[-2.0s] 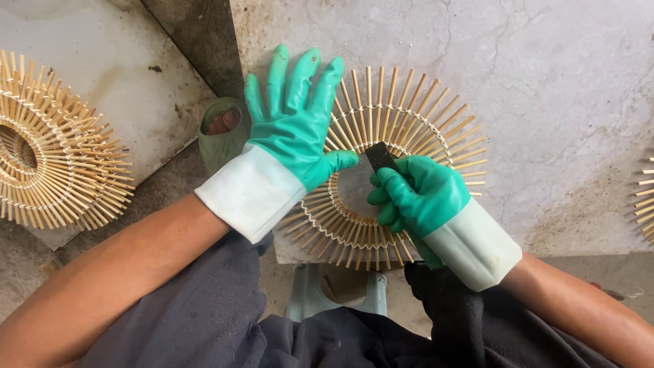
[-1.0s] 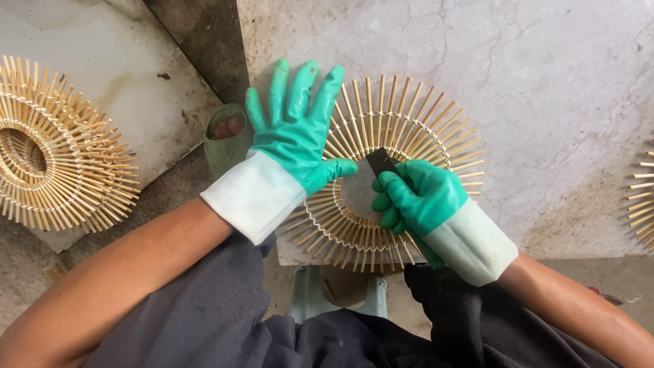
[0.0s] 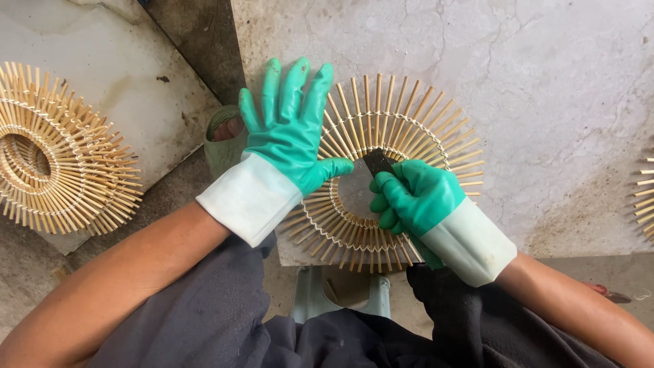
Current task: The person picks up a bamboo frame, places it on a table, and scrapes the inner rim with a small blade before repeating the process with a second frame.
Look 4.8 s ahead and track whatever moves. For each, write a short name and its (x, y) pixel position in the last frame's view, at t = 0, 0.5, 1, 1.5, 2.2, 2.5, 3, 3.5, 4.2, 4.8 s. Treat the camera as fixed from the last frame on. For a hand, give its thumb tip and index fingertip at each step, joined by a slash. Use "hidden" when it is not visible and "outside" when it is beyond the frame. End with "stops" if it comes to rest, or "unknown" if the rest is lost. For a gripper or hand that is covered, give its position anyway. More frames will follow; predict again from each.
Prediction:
small dark scraping blade: (381, 167) (384, 163) (384, 162) (389, 159) (390, 162) (394, 160) (391, 161) (385, 166) (387, 160) (388, 169)
left hand: (348, 174)/(323, 68) (347, 173)/(321, 67) (355, 173)/(329, 63) (352, 174)/(323, 64) (356, 170)/(330, 62) (354, 175)/(326, 64) (356, 170)/(333, 60) (353, 175)/(328, 69) (350, 176)/(326, 69) (355, 169)/(344, 67)
right hand: (384, 177)/(377, 188) (388, 173)/(379, 186) (387, 174)/(381, 189) (393, 171)/(387, 182) (393, 172)/(386, 187) (400, 172)/(391, 186) (395, 172)/(387, 188) (388, 179)/(385, 193) (392, 173)/(387, 185) (391, 177)/(384, 193)

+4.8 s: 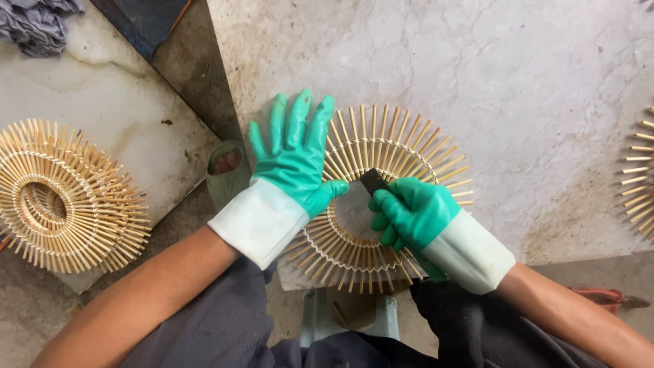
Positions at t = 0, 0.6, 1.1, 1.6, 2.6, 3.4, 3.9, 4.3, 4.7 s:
left hand: (347, 187)/(327, 95) (345, 187)/(324, 96) (349, 196)/(321, 100) (348, 195)/(324, 101) (351, 193)/(322, 97) (350, 191)/(340, 104) (350, 190)/(326, 100) (358, 190)/(328, 93) (357, 189)/(336, 99)

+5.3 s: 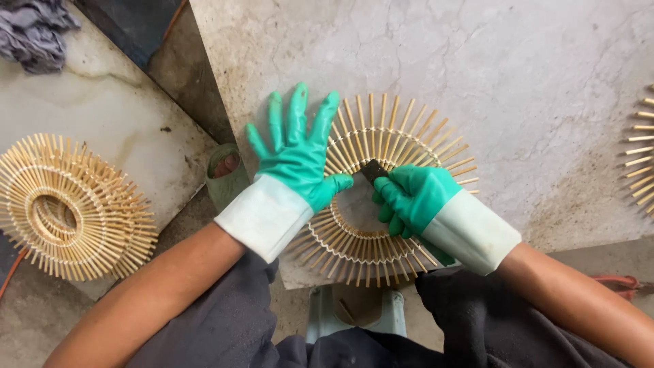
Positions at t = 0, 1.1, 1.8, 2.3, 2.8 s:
left hand: (350, 187)/(329, 97) (349, 191)/(313, 95) (346, 199)/(305, 103) (348, 194)/(311, 107) (347, 196)/(311, 108)

